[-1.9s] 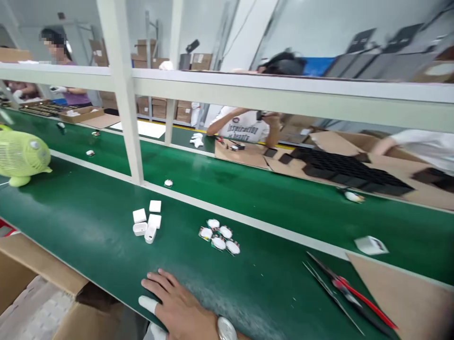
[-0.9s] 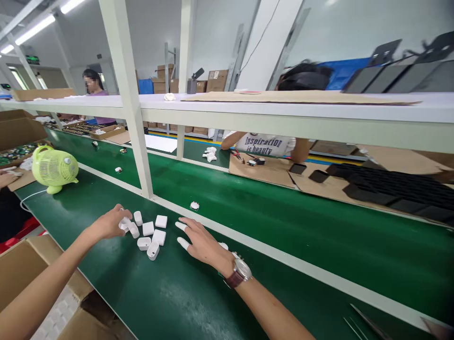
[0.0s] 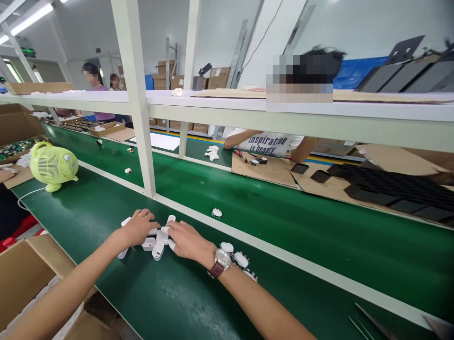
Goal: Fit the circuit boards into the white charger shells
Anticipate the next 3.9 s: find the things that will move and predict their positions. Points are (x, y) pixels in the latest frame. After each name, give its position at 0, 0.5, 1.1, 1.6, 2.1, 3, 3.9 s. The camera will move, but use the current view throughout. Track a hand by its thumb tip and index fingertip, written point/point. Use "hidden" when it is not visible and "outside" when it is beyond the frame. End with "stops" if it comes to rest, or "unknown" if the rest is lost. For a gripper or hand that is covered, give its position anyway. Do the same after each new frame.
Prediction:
white charger shell: (157, 250) (157, 250) (157, 250) (157, 250) (162, 255) (194, 273) (225, 295)
white charger shell: (162, 235) (166, 239) (171, 240) stops
circuit board with white cap: (217, 212) (217, 212) (236, 220) (215, 240) (237, 335) outside (297, 327)
left hand: (144, 230)/(159, 227) (148, 221)/(148, 216) (130, 223)/(130, 220) (135, 240)/(131, 217) (163, 269)/(168, 266) (187, 278)/(199, 275) (219, 302)/(238, 289)
right hand: (174, 239)/(167, 237) (173, 246)/(167, 237) (234, 221)/(234, 213) (217, 237)/(208, 225) (211, 302)/(206, 296) (243, 334)/(240, 297) (260, 324)/(253, 301)

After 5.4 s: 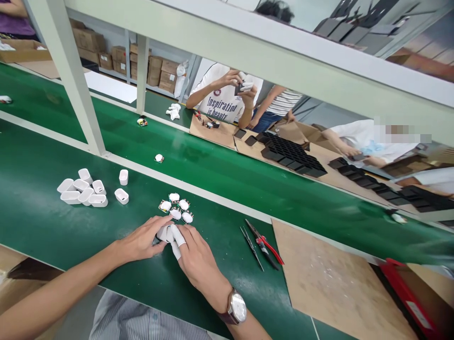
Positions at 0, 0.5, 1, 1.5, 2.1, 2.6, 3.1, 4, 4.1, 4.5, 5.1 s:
white charger shell: (163, 233) (164, 232) (172, 235) (180, 240) (206, 168) (215, 176) stops
white charger shell: (123, 177) (123, 177) (123, 177) (123, 177) (123, 177) (123, 177) (165, 216) (173, 238) (173, 239) (166, 235) (168, 240)
circuit board with white cap: (170, 233) (169, 234) (171, 234) (172, 234) (174, 172) hidden hidden hidden hidden hidden hidden
circuit board with white cap: (159, 159) (159, 159) (159, 159) (159, 159) (159, 159) (221, 171) (248, 244) (236, 246) (237, 247) (216, 256) (194, 248)
left hand: (163, 241)/(173, 216) (163, 242)/(172, 219) (163, 242)/(171, 218) (167, 241)/(171, 237) (170, 178)/(169, 180) (139, 169)/(137, 158) (166, 217)/(176, 211) (175, 258)/(183, 228) (173, 259)/(182, 227) (171, 250)/(176, 218) (176, 252)/(176, 232)
right hand: (184, 245)/(169, 229) (171, 244)/(168, 241) (166, 245)/(162, 234) (191, 232)/(192, 235) (190, 226)/(191, 215) (209, 178)/(206, 170) (202, 232)/(206, 220) (204, 250)/(200, 231) (207, 250)/(204, 230) (193, 249)/(191, 234) (184, 252)/(183, 237)

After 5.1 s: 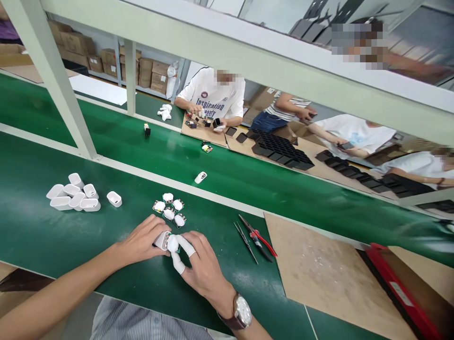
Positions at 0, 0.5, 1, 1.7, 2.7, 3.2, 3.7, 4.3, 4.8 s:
white charger shell: (162, 241) (161, 239) (162, 239) (167, 239) (204, 164) (217, 171) (232, 178) stops
white charger shell: (114, 198) (114, 198) (114, 198) (114, 198) hidden hidden (151, 188) (114, 197) (119, 198)
circuit board with white cap: (172, 244) (167, 240) (166, 238) (167, 239) (174, 166) hidden hidden hidden hidden
circuit board with white cap: (179, 220) (179, 220) (179, 220) (179, 220) (188, 225) (193, 224) (200, 223) (189, 222) (191, 228)
left hand: (171, 252)/(170, 232) (170, 249)/(170, 232) (166, 246)/(169, 237) (163, 246)/(167, 226) (170, 169)/(167, 170) unknown
right hand: (178, 251)/(175, 236) (175, 249)/(169, 236) (166, 252)/(164, 241) (167, 245)/(165, 231) (189, 231)/(187, 225) unknown

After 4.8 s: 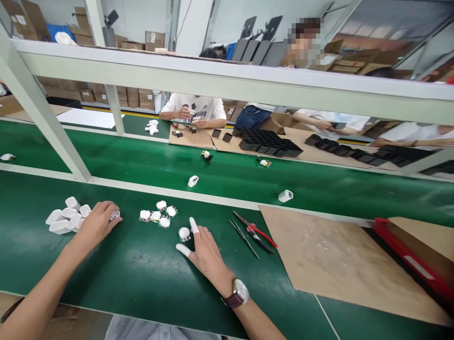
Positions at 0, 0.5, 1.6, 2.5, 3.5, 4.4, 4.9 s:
white charger shell: (113, 214) (163, 241) (157, 242) (157, 243) (154, 240) (164, 239) (161, 241)
circuit board with white cap: (184, 233) (184, 244) (168, 247) (162, 246) (161, 245) (166, 243) (165, 247)
metal tweezers: (244, 238) (244, 238) (244, 238) (244, 238) (244, 238) (234, 234) (179, 248)
left hand: (120, 216)/(119, 213) (162, 254)/(172, 230) (168, 252)/(164, 239) (165, 254)/(163, 244) (163, 250)/(167, 243) (163, 250)/(163, 252) (166, 262)/(169, 234)
right hand: (185, 242)/(189, 219) (190, 248)/(181, 234) (175, 255)/(169, 240) (163, 258)/(160, 246) (160, 250)/(158, 242) (237, 239)/(235, 231) (190, 261)/(182, 262)

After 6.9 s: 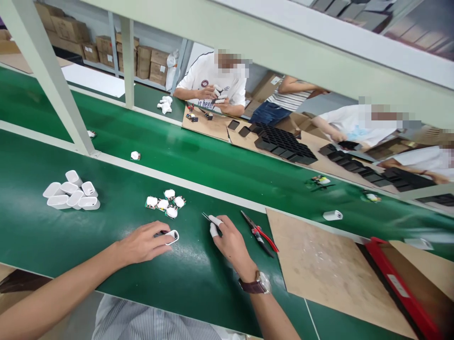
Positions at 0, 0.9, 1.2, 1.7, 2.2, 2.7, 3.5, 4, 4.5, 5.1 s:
white charger shell: (171, 237) (194, 161) (201, 154) (201, 154) (195, 157) (209, 171) (245, 192) stops
white charger shell: (89, 202) (89, 202) (89, 202) (89, 202) (89, 202) (89, 202) (132, 222) (162, 232) (165, 234) (166, 236)
circuit board with white cap: (172, 237) (175, 163) hidden hidden hidden hidden hidden hidden hidden hidden
circuit board with white cap: (179, 201) (179, 201) (179, 201) (179, 201) (179, 201) (179, 201) (188, 227) (186, 230) (186, 235) (173, 239)
circuit board with white cap: (135, 156) (135, 156) (154, 161) (158, 193) stops
circuit board with white cap: (91, 134) (91, 134) (91, 134) (91, 134) (139, 168) (147, 191) stops
metal tweezers: (210, 220) (223, 229) stops
left hand: (168, 246)/(173, 241) (174, 167)/(178, 160) (163, 164)/(163, 158) (153, 162)/(152, 153) (138, 171)/(146, 161) (115, 183)/(112, 165) (135, 225)/(135, 228) (170, 247)/(166, 231) (163, 243)/(171, 223) (168, 241)/(175, 224)
right hand: (215, 225)/(208, 218) (197, 233)/(190, 226) (197, 233)/(191, 225) (189, 197)/(193, 179) (180, 165)/(181, 159) (194, 182)/(197, 164) (190, 235)/(185, 221) (187, 243)/(190, 218) (192, 240)/(190, 227) (182, 246)/(172, 231)

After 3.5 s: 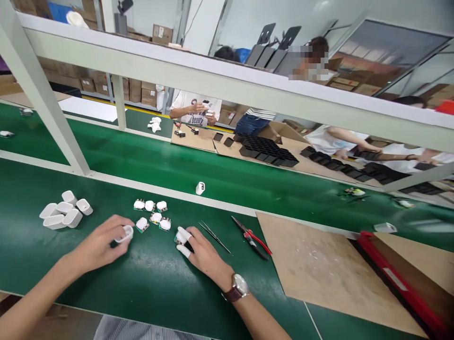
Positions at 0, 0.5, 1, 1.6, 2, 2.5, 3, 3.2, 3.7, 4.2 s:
white charger shell: (124, 234) (155, 243) (158, 245) (156, 246) (157, 245) (157, 245) (157, 247) (159, 248) (161, 249) (162, 251)
circuit board with white cap: (180, 237) (179, 241) (178, 244) (165, 249) (164, 248) (164, 248) (163, 247) (163, 248) stops
left hand: (127, 237)/(127, 240) (163, 259)/(159, 242) (156, 255)/(164, 234) (160, 251)/(166, 234) (159, 251)/(166, 233) (159, 254)/(165, 234) (160, 256)/(166, 234) stops
right hand: (182, 245)/(177, 231) (181, 253)/(181, 228) (183, 248)/(179, 235) (173, 255)/(162, 240) (171, 254)/(163, 249) (173, 256)/(171, 264) (169, 255)/(163, 243) (166, 258)/(162, 254) (164, 257)/(156, 246) (165, 258)/(159, 248)

